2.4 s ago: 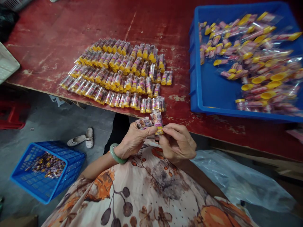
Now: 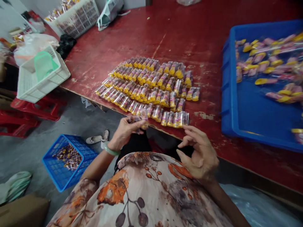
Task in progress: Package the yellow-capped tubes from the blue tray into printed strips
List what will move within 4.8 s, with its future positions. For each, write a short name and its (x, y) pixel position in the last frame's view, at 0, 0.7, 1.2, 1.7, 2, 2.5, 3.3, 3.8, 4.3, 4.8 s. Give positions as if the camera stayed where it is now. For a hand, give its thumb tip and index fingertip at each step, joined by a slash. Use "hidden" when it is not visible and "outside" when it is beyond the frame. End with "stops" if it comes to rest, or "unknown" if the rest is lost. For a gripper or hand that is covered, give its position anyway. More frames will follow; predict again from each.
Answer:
bunch of printed plastic sleeves: (134, 120) (129, 110) (172, 127) (176, 128) (172, 129) (167, 125) (162, 127) (171, 133) (170, 131) (174, 135)
yellow-capped tube: (143, 118) (124, 95) hidden hidden hidden hidden hidden hidden hidden hidden
yellow-capped tube: hidden hidden (286, 115) (198, 132) (196, 129) (193, 144) (179, 136) (186, 135) (186, 133) (189, 138)
left hand: (148, 121)/(146, 121) (135, 100)/(135, 102) (185, 131)/(181, 131) (188, 134)/(184, 134) (179, 124)/(175, 125) (177, 120)/(174, 125) (177, 126)/(173, 127) (190, 138)/(186, 139) (189, 135)/(188, 138) (190, 138)/(190, 140)
right hand: (178, 149)/(186, 133) outside/(297, 97) (278, 107)/(282, 106) (186, 131)/(193, 130) (192, 132)/(191, 128) (190, 147)/(193, 139) (186, 150)/(187, 135) (189, 146)/(193, 138) (189, 148)/(197, 136) (182, 150)/(193, 124)

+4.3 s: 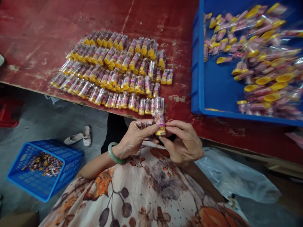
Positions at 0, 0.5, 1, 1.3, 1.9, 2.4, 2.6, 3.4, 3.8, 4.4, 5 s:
bunch of printed plastic sleeves: (144, 125) (148, 128) (146, 130) (145, 131) (145, 131) (145, 132) (132, 126) (142, 123) (147, 122) (160, 119) (151, 111)
yellow-capped tube: (160, 124) (162, 129) (161, 131) (161, 132) (161, 134) (160, 133) (148, 125) hidden hidden hidden hidden
yellow-capped tube: hidden hidden hidden hidden hidden hidden hidden hidden hidden (275, 82) (162, 159)
pile of loose yellow-capped tubes: (258, 58) (258, 58) (258, 58) (258, 58) (258, 58) (258, 58) (258, 58) (258, 53) (248, 58) (246, 60) (246, 60)
left hand: (162, 126)/(161, 128) (162, 130)/(164, 130) (162, 133)/(163, 131) (162, 136)/(162, 132) (163, 137)/(164, 134) (162, 137)/(163, 134) (149, 126)/(150, 126) unknown
right hand: (163, 138)/(169, 127) (157, 142)/(164, 114) (156, 143)/(165, 117) (157, 144)/(164, 119) (160, 144)/(163, 125) (159, 143)/(161, 124) (155, 142)/(162, 118) (294, 48)/(297, 48) (224, 73)/(227, 63) outside/(279, 68) (166, 160)/(160, 158)

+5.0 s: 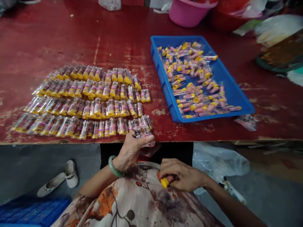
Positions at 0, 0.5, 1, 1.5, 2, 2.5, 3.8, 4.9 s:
bunch of printed plastic sleeves: (143, 135) (144, 134) (139, 136) (139, 141) (134, 139) (130, 141) (142, 151) (130, 151)
yellow-capped tube: (167, 180) (170, 136) (177, 147) (171, 145) (159, 146) (155, 147) (154, 147) (141, 147)
left hand: (155, 137)/(149, 132) (156, 134)/(155, 135) (147, 130)/(144, 129) (145, 131)/(143, 133) (146, 135)/(142, 137) (141, 134)/(140, 134) (160, 158)/(157, 154) (142, 150)/(143, 156)
right hand: (171, 179)/(165, 181) (157, 141)/(159, 135) (176, 144)/(171, 133) (170, 147)/(177, 140) (157, 151)/(166, 148) (155, 152)/(163, 152) (159, 157)/(160, 150) (154, 159)/(154, 152)

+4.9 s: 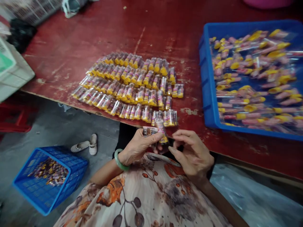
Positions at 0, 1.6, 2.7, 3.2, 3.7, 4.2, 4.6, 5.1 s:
bunch of printed plastic sleeves: (150, 131) (142, 128) (142, 136) (131, 138) (127, 155) (128, 140) (131, 141) (133, 144)
yellow-capped tube: hidden hidden (164, 145) (160, 151) (154, 160) (166, 153) (165, 149) (161, 151)
left hand: (162, 132)/(160, 140) (152, 131)/(149, 130) (149, 135)/(152, 131) (133, 137)/(140, 137) (141, 159)/(138, 152) (137, 135)/(133, 139) (143, 135)/(139, 139) (147, 139)/(140, 141)

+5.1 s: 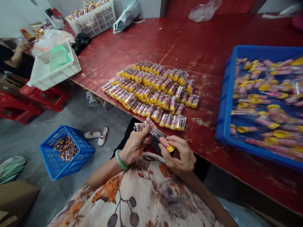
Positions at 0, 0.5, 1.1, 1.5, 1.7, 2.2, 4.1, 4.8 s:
bunch of printed plastic sleeves: (140, 127) (142, 128) (149, 132) (151, 134) (150, 134) (150, 133) (140, 122) (134, 130)
yellow-capped tube: (162, 139) (155, 133) (162, 134) (163, 134) (163, 134) (162, 133) hidden hidden
left hand: (152, 124)/(147, 128) (154, 128)/(150, 133) (163, 136)/(159, 140) (165, 138)/(159, 141) (165, 138)/(159, 142) (164, 138)/(157, 142) (149, 127)/(155, 124) (143, 127)/(145, 127)
right hand: (161, 144)/(168, 142) (157, 150)/(160, 141) (167, 144)/(168, 139) (168, 145)/(167, 141) (168, 145)/(166, 141) (166, 145)/(163, 141) unknown

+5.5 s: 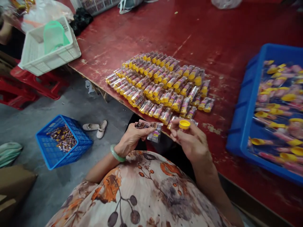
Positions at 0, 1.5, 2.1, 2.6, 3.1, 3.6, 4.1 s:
bunch of printed plastic sleeves: (149, 129) (138, 137) (147, 140) (150, 140) (152, 143) (155, 140) (156, 143)
yellow-capped tube: (183, 128) (160, 148) (161, 140) (164, 142) (167, 144) (170, 144) (170, 144)
left hand: (156, 128)/(152, 129) (154, 141)/(152, 139) (161, 147)/(157, 144) (166, 148)/(160, 146) (168, 147)/(163, 147) (170, 147)/(164, 144) (172, 150)/(166, 146)
right hand: (175, 132)/(171, 124) (155, 151)/(157, 149) (164, 151)/(166, 148) (169, 153)/(171, 151) (173, 154)/(175, 152) (175, 155)/(177, 153) (176, 155)/(177, 154)

